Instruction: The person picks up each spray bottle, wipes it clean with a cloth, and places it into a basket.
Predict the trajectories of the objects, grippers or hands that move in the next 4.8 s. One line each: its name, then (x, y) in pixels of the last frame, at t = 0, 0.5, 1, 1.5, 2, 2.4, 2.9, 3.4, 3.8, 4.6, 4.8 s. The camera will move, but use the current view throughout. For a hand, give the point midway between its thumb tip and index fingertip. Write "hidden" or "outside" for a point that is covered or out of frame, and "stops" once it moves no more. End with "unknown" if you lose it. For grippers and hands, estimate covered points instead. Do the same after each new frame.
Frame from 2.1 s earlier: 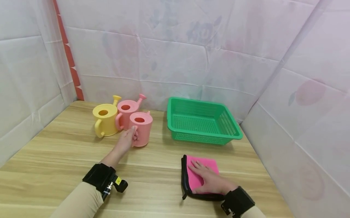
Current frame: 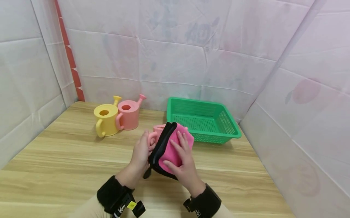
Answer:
pink watering can: (160, 133) (162, 136) (164, 139) (164, 134) (163, 132) (162, 126) (162, 127) (164, 132) stops
left hand: (155, 136) (164, 136) (169, 140) (164, 134) (156, 132) (150, 125) (152, 127) (159, 134) (168, 135) (163, 137) (159, 133)
right hand: (174, 150) (179, 145) (184, 137) (178, 143) (173, 145) (168, 150) (168, 149) (174, 142) (181, 136) (182, 139) (179, 142)

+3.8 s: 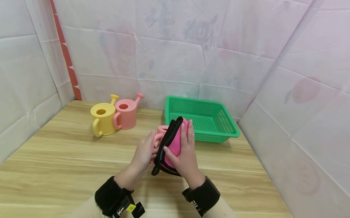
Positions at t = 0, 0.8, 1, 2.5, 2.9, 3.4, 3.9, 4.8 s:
pink cloth with black trim: (173, 145) (171, 149) (168, 150) (167, 152) (169, 149) (165, 151) (161, 157) (167, 153)
left hand: (166, 135) (160, 137) (156, 133) (156, 138) (159, 139) (153, 135) (147, 127) (156, 138)
right hand: (179, 136) (179, 139) (177, 142) (174, 144) (176, 141) (171, 144) (165, 151) (174, 145)

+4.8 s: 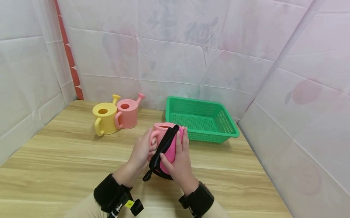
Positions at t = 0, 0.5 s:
pink cloth with black trim: (168, 151) (177, 144)
left hand: (157, 137) (169, 140)
right hand: (175, 143) (185, 131)

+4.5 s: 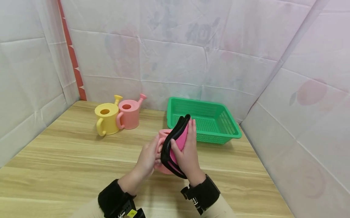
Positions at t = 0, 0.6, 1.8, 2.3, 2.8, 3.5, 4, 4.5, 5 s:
pink watering can: (162, 138) (163, 137) (161, 132) (163, 135) (164, 141) (164, 143) (161, 149) (165, 152) (157, 147)
pink cloth with black trim: (177, 145) hidden (165, 156) (171, 154) (177, 151) (177, 151) (178, 152) (182, 150) (175, 150)
left hand: (169, 141) (168, 139) (151, 133) (157, 140) (165, 147) (168, 155) (170, 164) (170, 166) (166, 157)

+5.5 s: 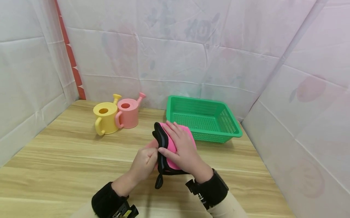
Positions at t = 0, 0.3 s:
right hand: (164, 137) (172, 129)

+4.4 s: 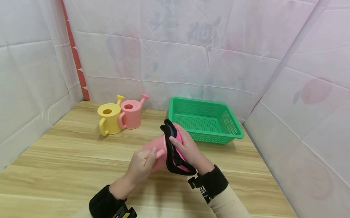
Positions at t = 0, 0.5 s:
left hand: (164, 152) (161, 158)

